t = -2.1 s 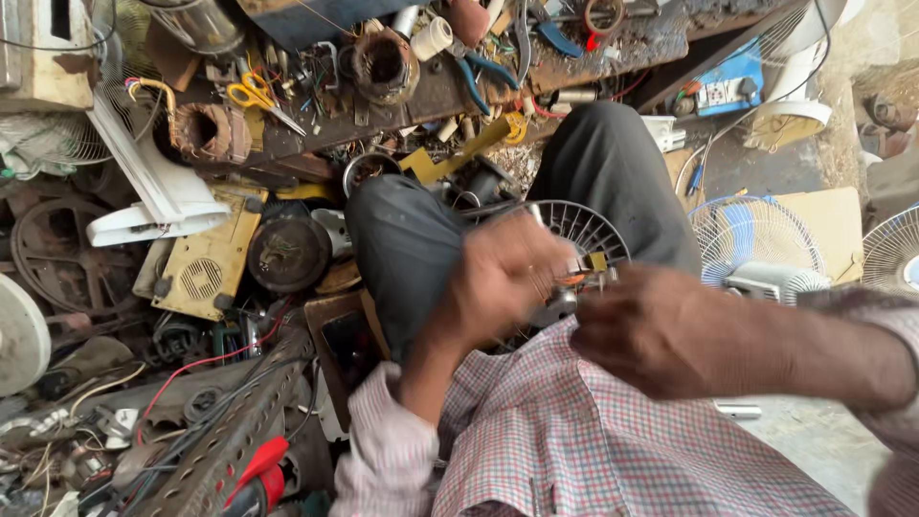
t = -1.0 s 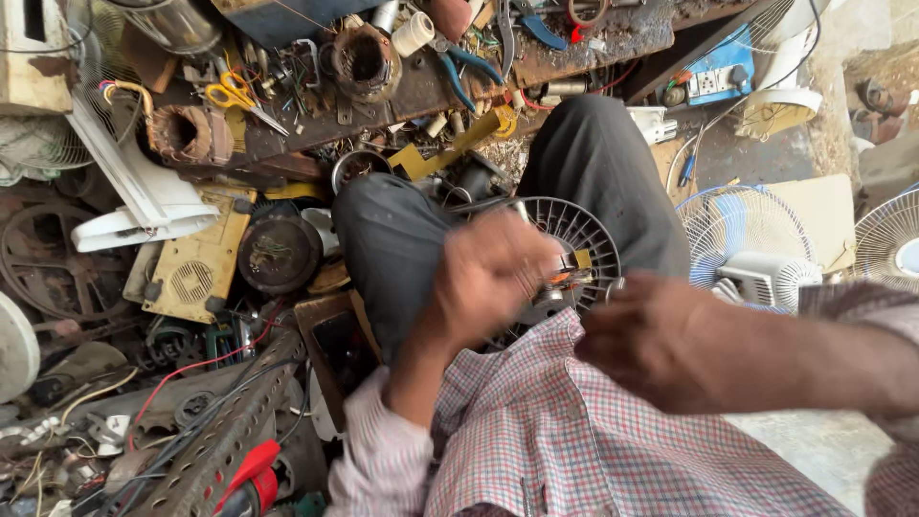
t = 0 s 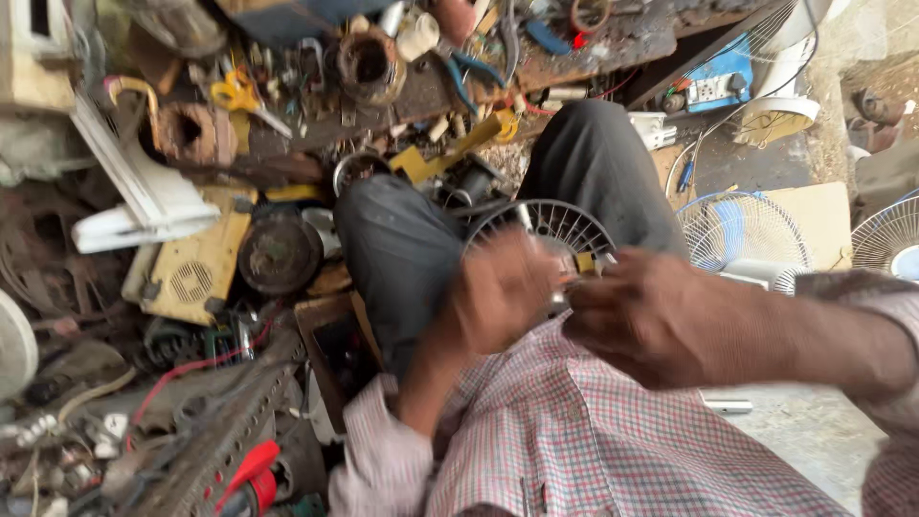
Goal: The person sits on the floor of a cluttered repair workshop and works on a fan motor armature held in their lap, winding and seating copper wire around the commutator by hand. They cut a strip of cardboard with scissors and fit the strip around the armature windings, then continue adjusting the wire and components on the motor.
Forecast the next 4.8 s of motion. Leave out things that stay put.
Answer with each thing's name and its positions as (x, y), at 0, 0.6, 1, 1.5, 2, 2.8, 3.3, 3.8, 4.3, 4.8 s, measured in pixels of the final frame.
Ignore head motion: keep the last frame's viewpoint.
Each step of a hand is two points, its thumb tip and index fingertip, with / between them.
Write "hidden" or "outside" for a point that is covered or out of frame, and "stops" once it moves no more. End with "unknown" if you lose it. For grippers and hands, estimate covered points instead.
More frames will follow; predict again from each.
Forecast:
fan motor armature with steel shaft: (572, 270) (534, 275) (559, 269) (554, 270) (547, 269) (547, 272) (561, 267) (551, 271) (548, 271) (558, 271)
thin copper wire: (566, 287) (573, 268) (539, 221) (572, 289) (592, 199) (592, 206) (542, 218) (574, 288) (592, 191) (540, 252)
left hand: (551, 276)/(547, 270) (549, 243)/(544, 235) (543, 292)/(535, 293) (541, 246)/(543, 243) (573, 215)/(559, 206) (578, 228)/(564, 221) (545, 290)/(540, 289) (545, 228)/(545, 227) (577, 219)/(561, 214) (554, 295)/(543, 288)
right hand: (587, 348)/(607, 336) (589, 295)/(585, 293) (538, 201)/(531, 197) (606, 355)/(619, 349) (609, 177)/(611, 179) (604, 190)/(609, 192) (545, 209)/(539, 205) (601, 343)/(618, 334) (609, 175)/(608, 172) (558, 254)/(549, 245)

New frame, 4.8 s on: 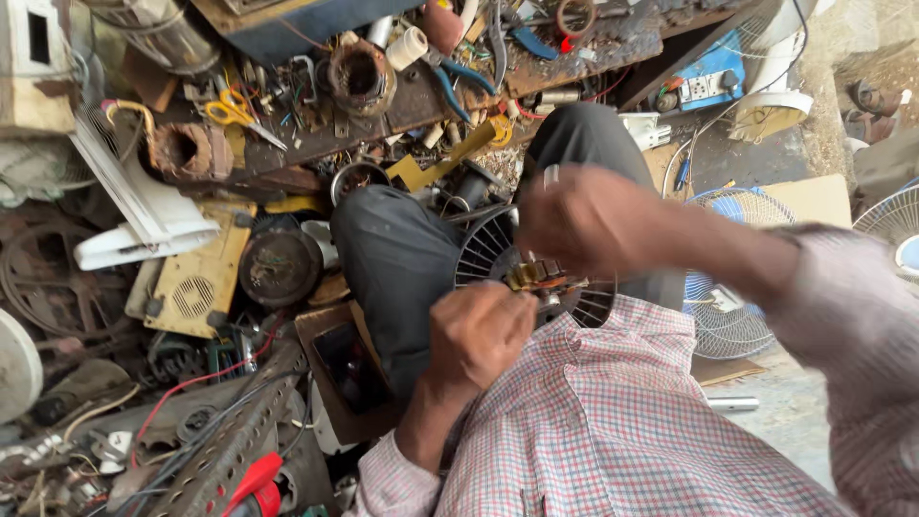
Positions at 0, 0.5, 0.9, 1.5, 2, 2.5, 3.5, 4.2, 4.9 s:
thin copper wire: (527, 258) (563, 294) (544, 217) (542, 282) (565, 267) (540, 216) (584, 211) (582, 199) (545, 214)
left hand: (542, 301)/(530, 295) (539, 240)/(532, 233) (515, 277)/(505, 282) (546, 307)/(549, 282) (546, 243)/(543, 233) (527, 284)/(518, 283) (575, 270)/(558, 226) (553, 234)/(538, 229) (520, 264)/(504, 269)
right hand: (546, 260)/(536, 250) (566, 339)/(603, 342) (551, 196)/(546, 195) (561, 287)/(554, 281) (577, 284)/(585, 278) (541, 192)/(534, 189) (599, 193)/(593, 194) (597, 183)/(597, 181) (552, 194)/(541, 187)

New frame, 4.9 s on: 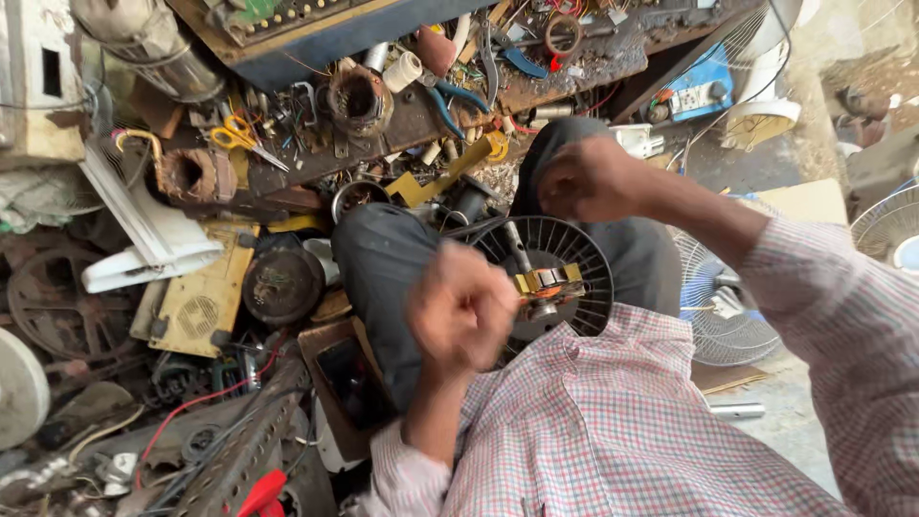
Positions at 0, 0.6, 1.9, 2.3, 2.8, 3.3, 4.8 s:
thin copper wire: (540, 225) (525, 230) (575, 265) (525, 266) (569, 291) (593, 240) (563, 314)
left hand: (517, 276)/(501, 281) (538, 297)/(530, 297) (552, 246)/(538, 240) (539, 307)/(530, 312) (539, 257)/(532, 249) (490, 246)/(489, 240) (535, 257)/(530, 252)
right hand: (547, 206)/(536, 200) (545, 216)/(538, 211) (607, 276)/(590, 254) (543, 262)/(530, 253) (585, 317)/(595, 316) (613, 238)/(610, 234) (592, 362)/(607, 365)

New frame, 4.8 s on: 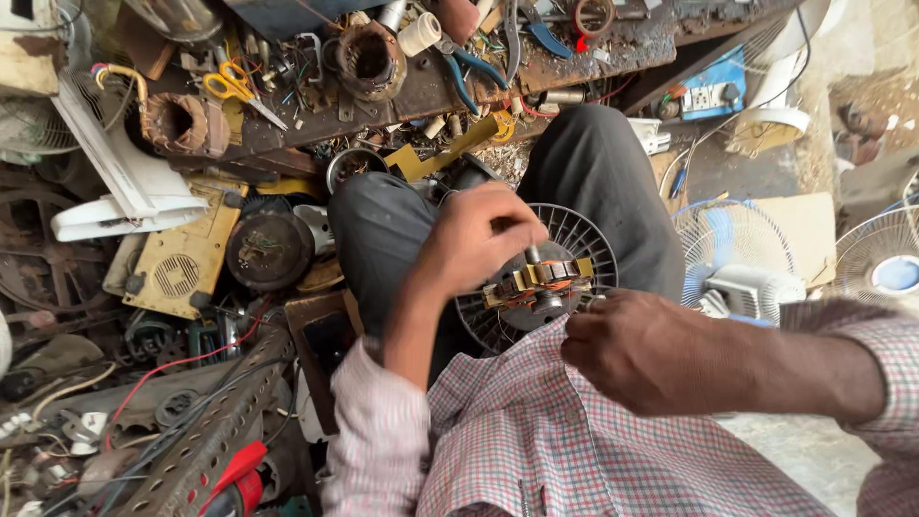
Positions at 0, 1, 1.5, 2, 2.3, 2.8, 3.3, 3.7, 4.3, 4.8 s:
fan motor armature with steel shaft: (540, 279) (542, 273) (534, 277) (555, 273) (533, 277) (554, 271) (540, 277) (560, 276) (539, 277) (541, 287)
thin copper wire: (564, 307) (532, 255) (569, 271) (552, 212) (575, 258) (546, 227) (567, 304) (551, 217) (554, 293) (613, 191)
left hand: (542, 247)/(537, 241) (556, 306)/(547, 306) (545, 244)/(540, 235) (530, 263)/(517, 266) (552, 234)/(548, 225) (531, 284)/(524, 287) (544, 242)/(542, 236) (529, 286)/(524, 294) (562, 317)/(558, 295) (597, 264)/(574, 236)
right hand: (589, 359)/(603, 363) (563, 259)/(559, 244) (588, 300)/(592, 296) (557, 192)/(551, 186) (599, 259)/(591, 248) (543, 213)/(541, 207) (591, 348)/(612, 350) (553, 190)/(550, 191) (570, 312)/(558, 307) (633, 176)/(632, 166)

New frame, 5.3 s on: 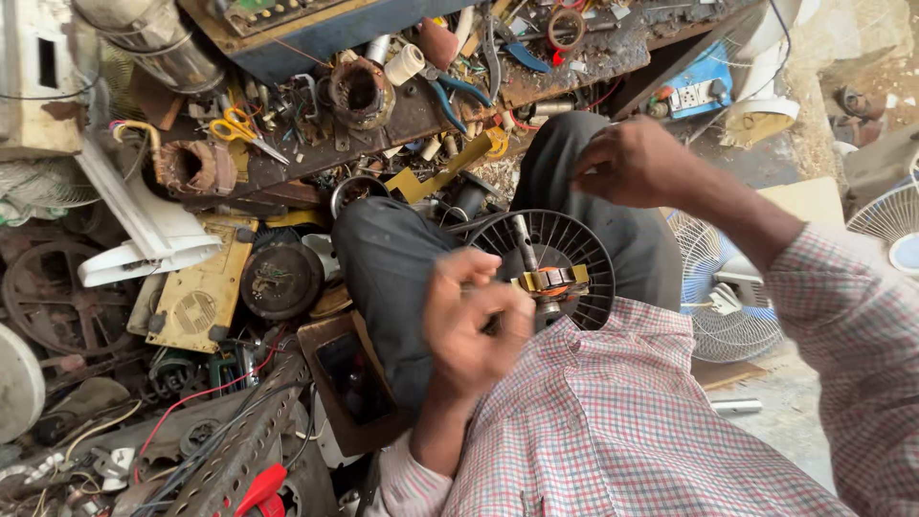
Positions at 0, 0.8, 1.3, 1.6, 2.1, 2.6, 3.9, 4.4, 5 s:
fan motor armature with steel shaft: (550, 280) (543, 277) (550, 280) (535, 274) (527, 256) (528, 274) (539, 275) (533, 283) (540, 270)
thin copper wire: (570, 203) (540, 250) (523, 231) (511, 233) (518, 214) (565, 185) (518, 224) (569, 268) (549, 184)
left hand: (523, 292)/(514, 289) (560, 315)/(555, 312) (532, 296)/(528, 274) (522, 294)/(517, 272) (529, 273)/(523, 242) (545, 230)/(527, 228) (537, 288)/(531, 287) (540, 240)/(534, 235) (524, 236)/(511, 231)
right hand: (575, 187)/(570, 179) (545, 258)/(547, 250) (525, 222)/(525, 210) (510, 221)/(508, 215) (512, 201)/(511, 190) (581, 161)/(580, 155) (532, 219)/(528, 212) (588, 283)/(586, 277) (561, 179)/(554, 176)

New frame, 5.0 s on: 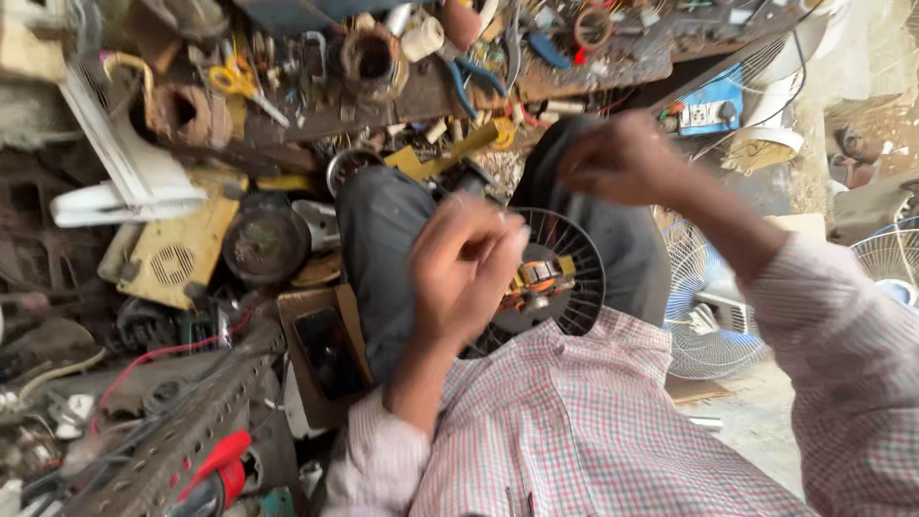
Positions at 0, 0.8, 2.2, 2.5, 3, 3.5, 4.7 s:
thin copper wire: (556, 191) (513, 236) (519, 234) (568, 247) (527, 227) (544, 306) (528, 198)
left hand: (525, 241)/(513, 234) (525, 311)/(516, 306) (513, 295)/(506, 295) (537, 232)/(527, 230) (515, 297)/(507, 294) (521, 273)/(521, 270) (501, 218)/(489, 219)
right hand: (567, 186)/(560, 182) (513, 205)/(516, 202) (524, 215)/(514, 209) (586, 248)/(581, 238) (526, 202)/(531, 197) (573, 351)/(566, 344) (539, 194)/(544, 184)

